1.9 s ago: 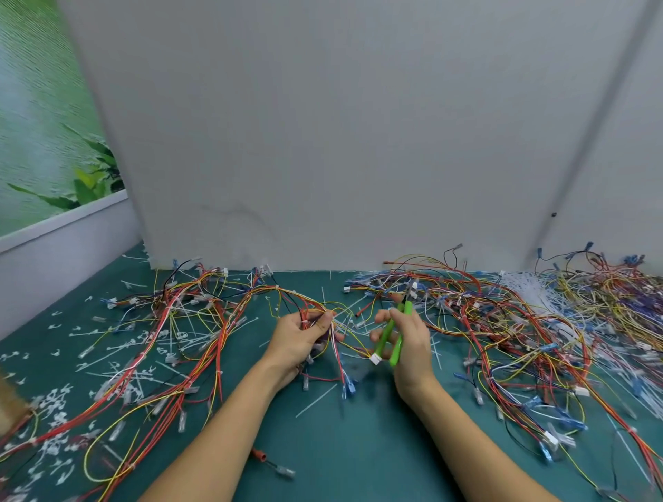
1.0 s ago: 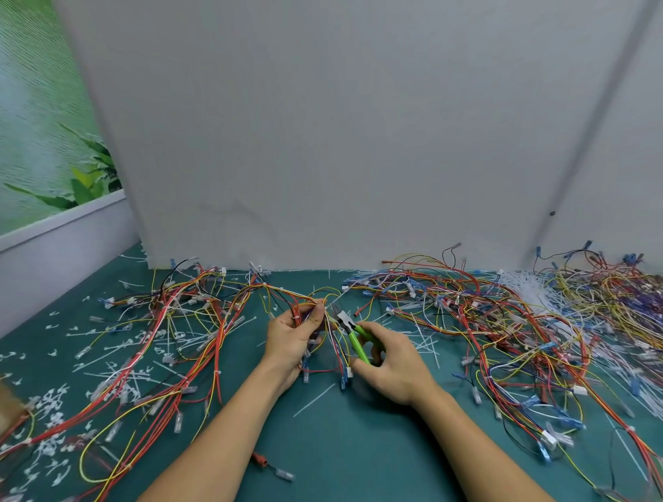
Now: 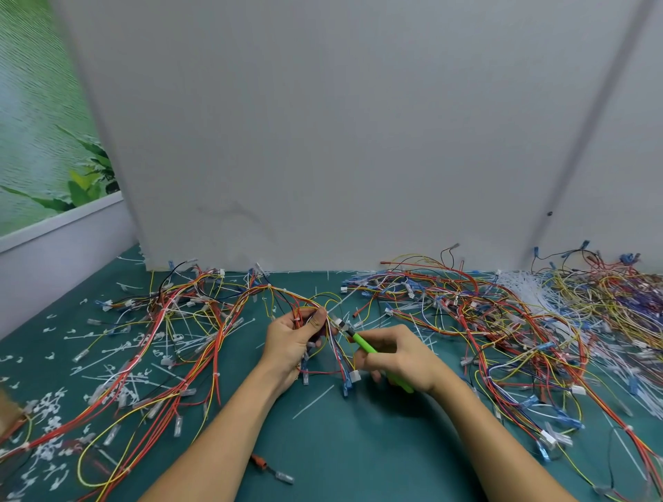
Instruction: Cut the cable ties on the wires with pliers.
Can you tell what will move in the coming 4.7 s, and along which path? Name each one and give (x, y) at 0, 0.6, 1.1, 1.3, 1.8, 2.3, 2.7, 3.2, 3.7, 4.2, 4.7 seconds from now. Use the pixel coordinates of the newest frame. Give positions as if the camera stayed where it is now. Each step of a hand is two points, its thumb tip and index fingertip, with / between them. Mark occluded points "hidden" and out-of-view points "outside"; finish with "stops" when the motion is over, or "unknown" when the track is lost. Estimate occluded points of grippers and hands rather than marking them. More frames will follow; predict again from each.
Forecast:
right hand: (361, 363)/(358, 361) (358, 358)/(352, 359) (356, 359)/(356, 365) (359, 358)/(358, 366) (356, 348)/(357, 358) (344, 343)/(359, 356) (337, 346)/(349, 355) (338, 340)/(359, 356) (339, 349)/(351, 354) (340, 344)/(359, 357) (342, 344)/(355, 354)

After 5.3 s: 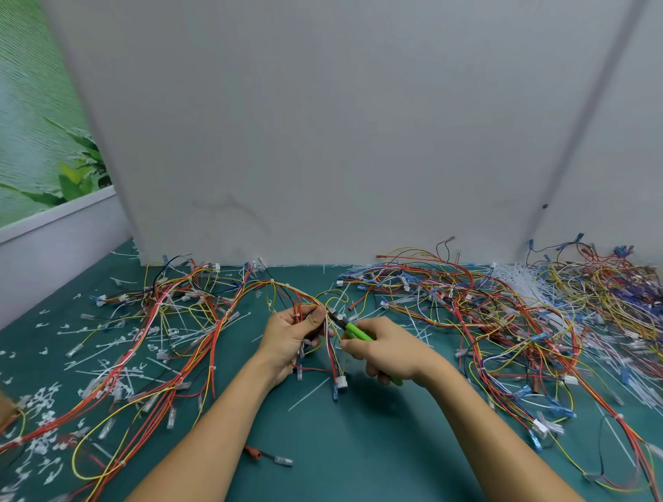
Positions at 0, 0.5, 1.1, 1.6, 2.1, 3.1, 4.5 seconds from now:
green-handled cutting pliers: (363, 337) (364, 335) (372, 339) (373, 335) (370, 336) (383, 321) (372, 301)
multicolored wire harness: (305, 295) (305, 295) (302, 295) (301, 295) (301, 297) (300, 296) (274, 257)
left hand: (324, 311)/(325, 318) (326, 310)/(327, 317) (325, 305)/(321, 317) (332, 310)/(330, 312) (337, 315)/(336, 312) (332, 309)/(319, 319) (313, 264)/(286, 278)
right hand: (342, 342)/(350, 349) (345, 336)/(358, 348) (367, 350)/(356, 345) (379, 351)/(355, 320) (377, 350)/(350, 304) (381, 337)/(366, 313) (365, 307)/(347, 291)

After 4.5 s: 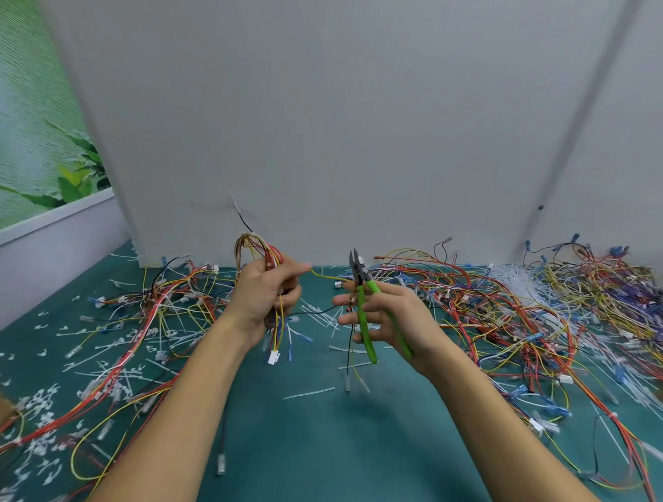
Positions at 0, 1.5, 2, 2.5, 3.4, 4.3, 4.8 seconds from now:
green-handled cutting pliers: (370, 301) (368, 294) (378, 285) (382, 285) (366, 310) stops
multicolored wire harness: (272, 259) (307, 266) (313, 270) (315, 271) (295, 268) (298, 268) (302, 271)
left hand: (311, 265)/(284, 279) (349, 293)/(347, 289) (350, 285)/(349, 286) (351, 284)/(350, 288) (327, 266)/(326, 273) (333, 266)/(333, 275) (338, 270)/(333, 277)
right hand: (362, 307)/(345, 292) (349, 290)/(342, 286) (354, 284)/(356, 274) (356, 281)/(360, 272) (347, 313)/(342, 310) stops

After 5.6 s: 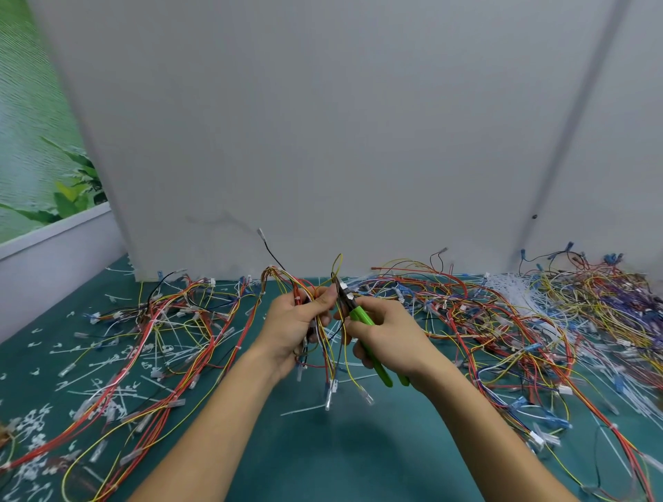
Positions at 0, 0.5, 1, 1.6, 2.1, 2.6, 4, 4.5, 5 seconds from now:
right hand: (350, 323)/(340, 324) (349, 326)/(337, 325) (345, 323)/(336, 328) (341, 320)/(338, 329) (342, 314)/(342, 329) (343, 315)/(344, 331) (338, 317)/(338, 330) (339, 316)/(341, 335) (341, 312)/(342, 330)

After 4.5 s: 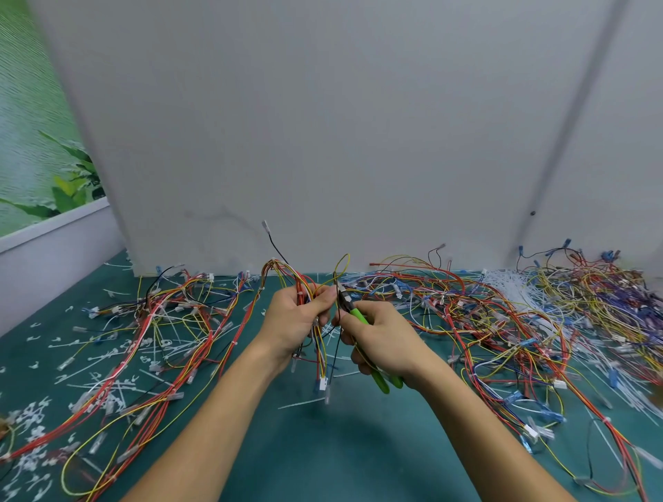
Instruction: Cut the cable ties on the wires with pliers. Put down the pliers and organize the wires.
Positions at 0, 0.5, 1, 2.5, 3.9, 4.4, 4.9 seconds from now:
green-handled cutting pliers: (363, 327) (361, 324) (377, 327) (379, 381) stops
multicolored wire harness: (301, 283) (299, 283) (288, 276) (303, 282) (316, 281) (330, 288) (336, 283)
left hand: (334, 287)/(335, 300) (332, 287)/(333, 299) (330, 285)/(323, 290) (308, 259)/(330, 291) (340, 281)/(336, 305) (344, 301)/(353, 307) (333, 294)/(338, 295)
right hand: (337, 310)/(339, 330) (339, 306)/(340, 324) (355, 317)/(358, 326) (344, 352)/(355, 317) (338, 295)/(341, 311) (339, 305)/(347, 325) (343, 300)/(355, 303)

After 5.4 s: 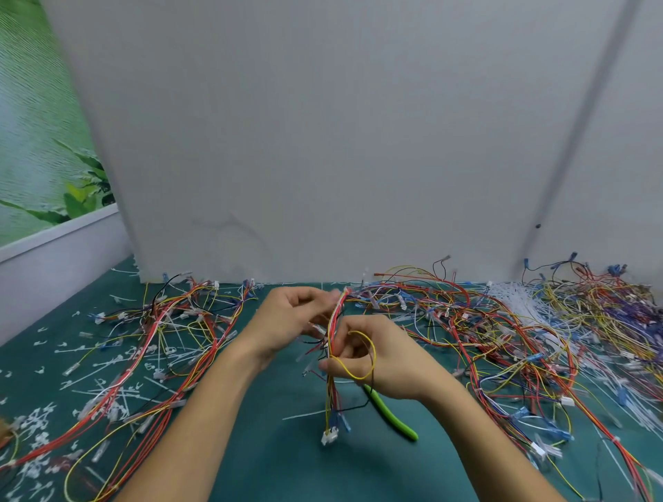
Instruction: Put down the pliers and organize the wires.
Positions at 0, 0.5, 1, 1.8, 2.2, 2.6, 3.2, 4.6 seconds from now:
multicolored wire harness: (337, 308) (317, 302) (355, 306) (380, 286) (346, 283) (356, 282) (359, 268) (346, 251)
left hand: (339, 293)/(340, 310) (317, 289)/(323, 303) (351, 313)/(352, 319) (360, 288)/(371, 288) (350, 288)/(352, 282) (370, 299)/(376, 289) (292, 255)/(312, 253) (253, 232)/(296, 232)
right hand: (321, 366)/(342, 360) (339, 384)/(327, 338) (400, 326)/(372, 307) (376, 303)/(357, 294) (366, 321)/(347, 319) (370, 286)/(373, 312) (406, 276)/(400, 292) (362, 397)/(364, 377)

